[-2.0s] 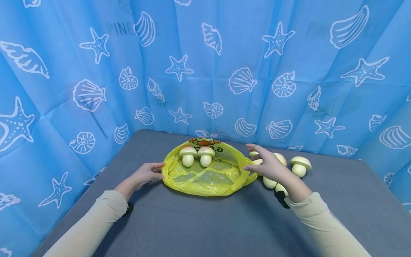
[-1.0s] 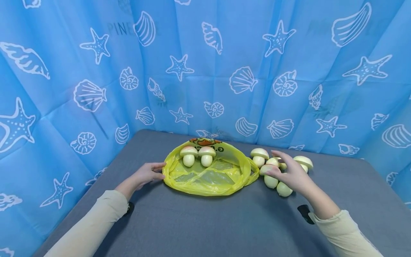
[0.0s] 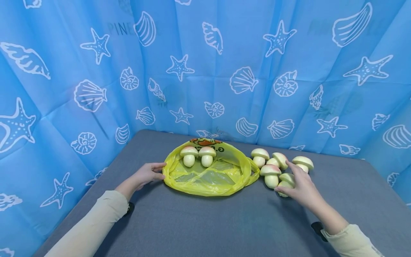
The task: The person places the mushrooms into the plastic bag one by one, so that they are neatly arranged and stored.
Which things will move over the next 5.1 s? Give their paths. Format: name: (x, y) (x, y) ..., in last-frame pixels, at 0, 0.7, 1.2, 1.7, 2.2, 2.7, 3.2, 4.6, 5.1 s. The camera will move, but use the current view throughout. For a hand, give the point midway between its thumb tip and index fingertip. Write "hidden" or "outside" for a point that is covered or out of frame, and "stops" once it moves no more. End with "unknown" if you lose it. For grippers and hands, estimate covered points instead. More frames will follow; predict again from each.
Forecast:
cream toy mushroom with pink-tinged cap: (286, 185) (286, 185) (286, 184) (287, 183) (289, 183) (290, 177) (289, 173) (263, 164) (252, 162)
right hand: (285, 175) (285, 181) (286, 184) (286, 183) (289, 181) (293, 177) (291, 173) (264, 164) (254, 161)

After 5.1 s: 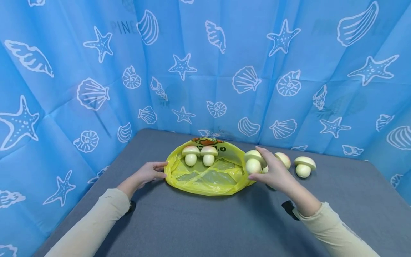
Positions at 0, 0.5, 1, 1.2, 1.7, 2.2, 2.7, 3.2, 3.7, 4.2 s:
cream toy mushroom with pink-tinged cap: (254, 162) (245, 160) (238, 159) (234, 161) (230, 161) (227, 160) (226, 159) stops
right hand: (256, 161) (248, 159) (241, 159) (238, 160) (234, 161) (231, 161) (232, 158) stops

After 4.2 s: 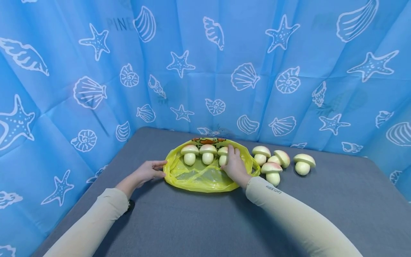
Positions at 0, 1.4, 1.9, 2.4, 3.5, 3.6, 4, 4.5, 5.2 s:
right hand: (229, 155) (249, 157) (261, 160) (267, 169) (274, 176) stops

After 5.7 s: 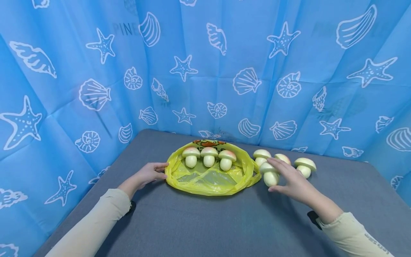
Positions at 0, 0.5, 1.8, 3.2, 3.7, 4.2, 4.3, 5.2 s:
cream toy mushroom with pink-tinged cap: (270, 174) (264, 171) (237, 168) (209, 174) (201, 173) (195, 172) (193, 172) (184, 170)
right hand: (272, 175) (266, 171) (239, 169) (211, 173) (203, 173) (195, 170) (194, 170) (186, 170)

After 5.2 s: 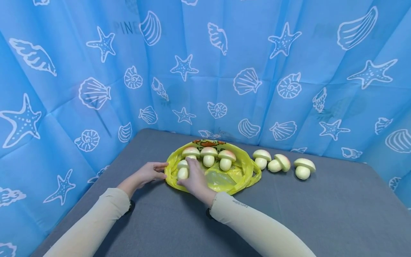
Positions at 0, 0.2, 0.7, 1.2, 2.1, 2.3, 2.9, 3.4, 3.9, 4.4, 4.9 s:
right hand: (185, 170) (186, 170) (186, 170) (187, 169) (210, 166) (217, 164) (228, 164) (238, 165) (250, 166) (260, 166) (270, 164)

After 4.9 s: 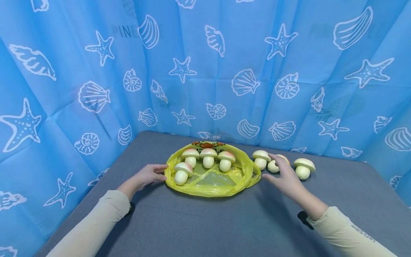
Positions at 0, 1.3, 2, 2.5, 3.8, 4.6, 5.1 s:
cream toy mushroom with pink-tinged cap: (304, 168) (304, 168) (304, 168) (304, 168) (302, 168) (298, 170) (294, 169)
right hand: (270, 165) (289, 164) (296, 166) (300, 168) (305, 167) (300, 169) (296, 169)

